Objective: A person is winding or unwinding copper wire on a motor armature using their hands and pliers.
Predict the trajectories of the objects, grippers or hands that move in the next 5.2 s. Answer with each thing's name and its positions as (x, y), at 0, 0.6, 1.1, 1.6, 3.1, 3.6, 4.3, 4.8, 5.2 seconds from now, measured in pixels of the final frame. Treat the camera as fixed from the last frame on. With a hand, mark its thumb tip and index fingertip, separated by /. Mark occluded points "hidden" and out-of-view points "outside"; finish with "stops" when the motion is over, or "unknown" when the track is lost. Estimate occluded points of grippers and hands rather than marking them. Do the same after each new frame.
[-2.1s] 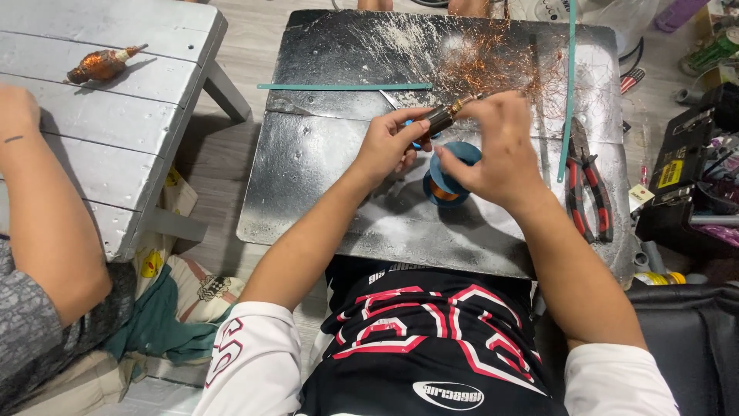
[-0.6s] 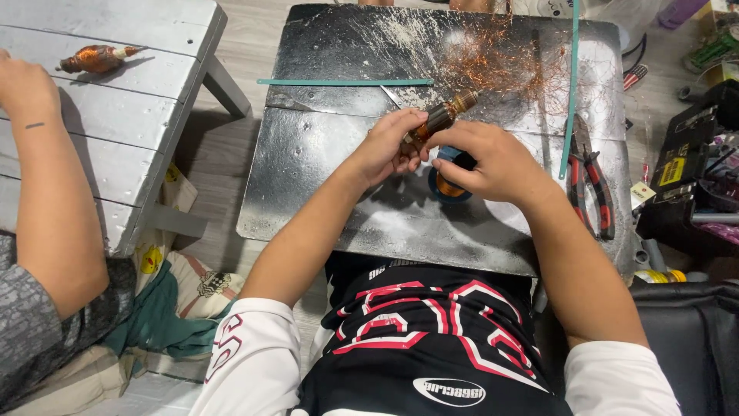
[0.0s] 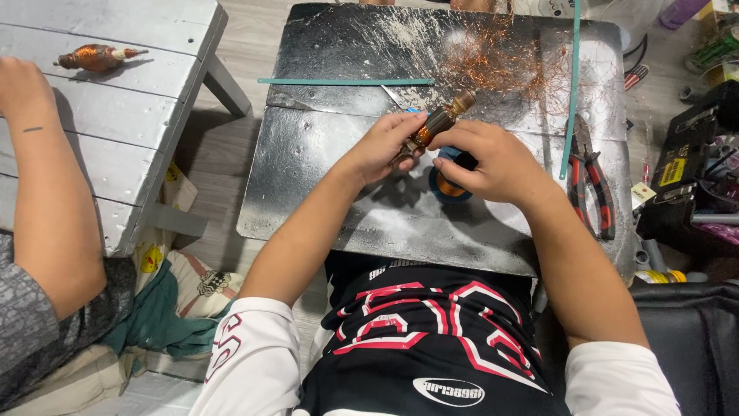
motor armature with dark core and copper windings: (435, 124) (437, 124) (431, 125) (432, 124) (426, 117) stops
left hand: (420, 115)/(432, 123) (426, 116)/(438, 113) (414, 108)/(430, 114) (423, 114)/(432, 114) (416, 106)/(426, 109) stops
right hand: (438, 161)/(433, 147) (438, 161)/(434, 150) (442, 154)/(433, 146) (441, 158)/(433, 148) (445, 201)/(446, 182) (447, 357)/(418, 322) (483, 278)/(469, 262) (449, 306)/(430, 280) (445, 288)/(425, 263)

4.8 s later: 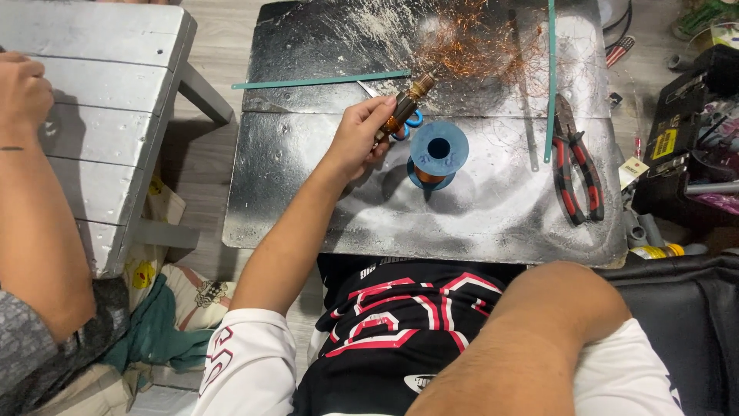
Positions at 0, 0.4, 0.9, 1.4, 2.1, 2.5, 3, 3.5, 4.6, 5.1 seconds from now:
motor armature with dark core and copper windings: (403, 111) (405, 110) (404, 111) (405, 109) (407, 117) (410, 118) (406, 122) (404, 114) (388, 99) (388, 100)
blue spool of copper wire: (435, 156) (435, 156) (435, 156) (435, 156) (435, 156) (435, 156) (435, 156) (429, 160) (460, 169) (490, 191)
left hand: (390, 98)/(402, 98) (391, 98)/(404, 99) (393, 96)/(405, 99) (392, 95)/(405, 101) (399, 107)/(407, 114) (398, 107)/(408, 117) (393, 108)/(407, 106) (405, 111)/(406, 101) (384, 98)/(393, 85) (382, 97)/(391, 84)
right hand: (434, 299)/(412, 274) (427, 282)/(404, 258) (414, 150)/(413, 144) (418, 143)/(406, 136) (416, 142)/(404, 136) (420, 139)/(410, 135) (413, 147)/(407, 141) (423, 176)/(411, 141) (440, 158)/(438, 146) (460, 123)/(463, 110)

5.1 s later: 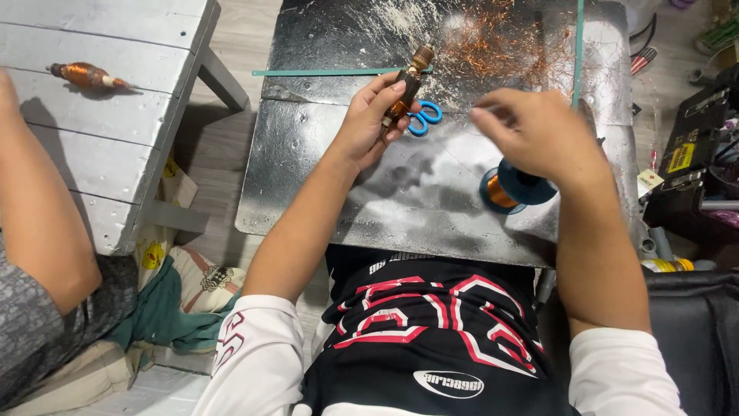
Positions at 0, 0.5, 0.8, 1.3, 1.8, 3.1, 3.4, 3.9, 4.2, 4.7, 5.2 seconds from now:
motor armature with dark core and copper windings: (406, 91) (413, 89) (420, 101) (419, 96) (430, 102) (434, 100) (430, 99) (432, 103) (432, 105) (434, 112) (440, 126)
left hand: (401, 87)/(410, 75) (408, 91)/(415, 78) (416, 101)/(429, 77) (410, 95)/(421, 74) (412, 88)/(431, 73) (421, 98)/(432, 89) (416, 97)/(425, 88) (415, 91)/(430, 86) (425, 104)/(430, 96) (427, 101)/(434, 97) (427, 105)/(441, 106)
right hand: (480, 118)/(482, 106) (436, 135)/(434, 138) (456, 127)/(455, 127) (448, 136)/(444, 133) (453, 126)/(448, 127) (447, 131)/(453, 148) (445, 132)/(450, 151) (445, 136)/(452, 157) (444, 140)/(453, 158) (438, 143)/(454, 159) (438, 146)/(457, 161)

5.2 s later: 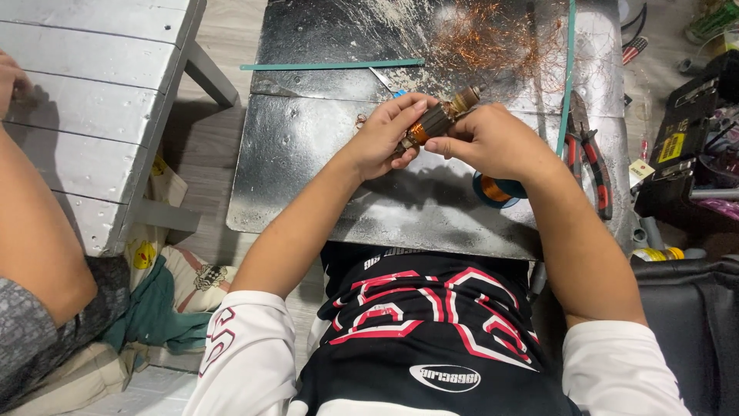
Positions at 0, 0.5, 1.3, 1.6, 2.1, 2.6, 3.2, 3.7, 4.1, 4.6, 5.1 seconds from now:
motor armature with dark core and copper windings: (433, 122) (434, 119) (433, 115) (429, 113) (428, 115) (438, 124) (441, 132) (441, 134) (447, 128) stops
left hand: (420, 101)/(434, 102) (432, 111)/(425, 111) (421, 94)/(424, 110) (436, 115)/(429, 112) (427, 110)/(432, 109) (426, 105)/(446, 99) (429, 112)/(451, 113) (430, 117)/(452, 120) (436, 114)/(452, 112) (443, 124)/(446, 127) (437, 128)/(452, 134)
right hand: (432, 143)/(451, 157) (432, 140)/(451, 154) (447, 156)/(445, 160) (444, 154)/(448, 158) (441, 149)/(455, 156) (440, 149)/(461, 154) (441, 150)/(475, 142) (438, 153)/(435, 105) (440, 146)/(450, 109) stops

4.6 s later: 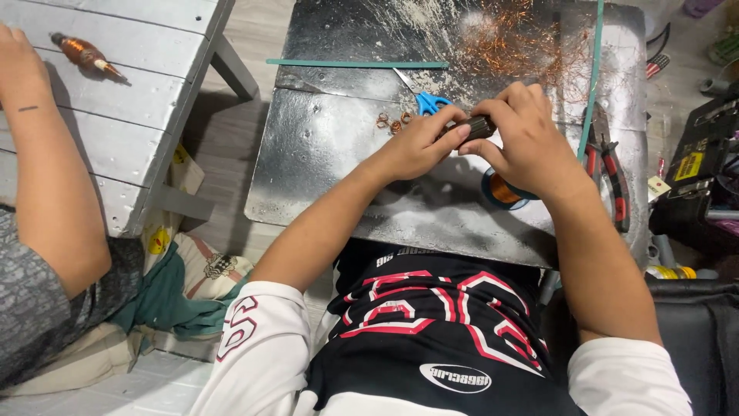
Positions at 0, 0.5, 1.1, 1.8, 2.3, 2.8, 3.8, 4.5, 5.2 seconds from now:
motor armature with dark core and copper windings: (472, 129) (469, 129) (463, 111) (457, 107) (469, 118) (470, 129) stops
left hand: (463, 127)/(466, 130) (456, 130)/(470, 137) (449, 109)/(461, 121) (442, 101)/(456, 116) (454, 93)/(433, 140) (451, 105)/(447, 148) (454, 109)/(464, 119) (463, 127)/(465, 127) (465, 128)/(469, 131)
right hand: (460, 148)/(477, 116) (460, 147)/(474, 116) (464, 133)/(504, 121) (466, 137)/(467, 135) (467, 148)/(507, 71) (464, 148)/(479, 104) (456, 152)/(481, 100) stops

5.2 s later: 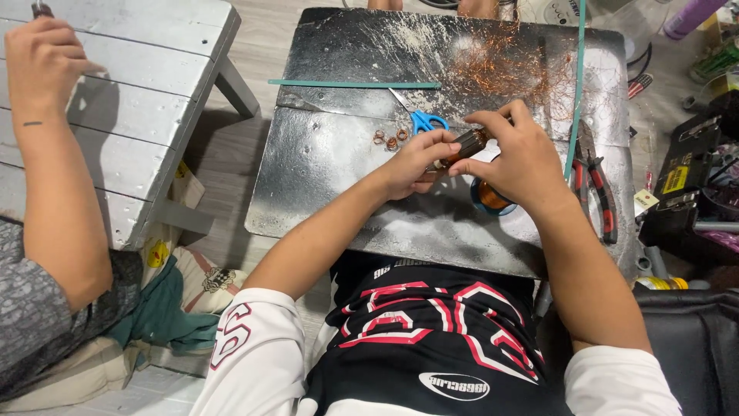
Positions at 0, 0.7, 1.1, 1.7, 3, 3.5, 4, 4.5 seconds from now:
left hand: (457, 145)/(461, 147) (450, 137)/(455, 137) (450, 136)/(446, 144) (453, 138)/(456, 144) (450, 135)/(460, 127) (450, 135)/(462, 130) (452, 134)/(467, 122) (450, 128)/(461, 126)
right hand: (448, 171)/(470, 119) (460, 159)/(467, 112) (455, 164)/(461, 126) (460, 159)/(467, 129) (463, 154)/(475, 125) (461, 154)/(473, 126) (462, 155)/(473, 127) (457, 158)/(464, 133)

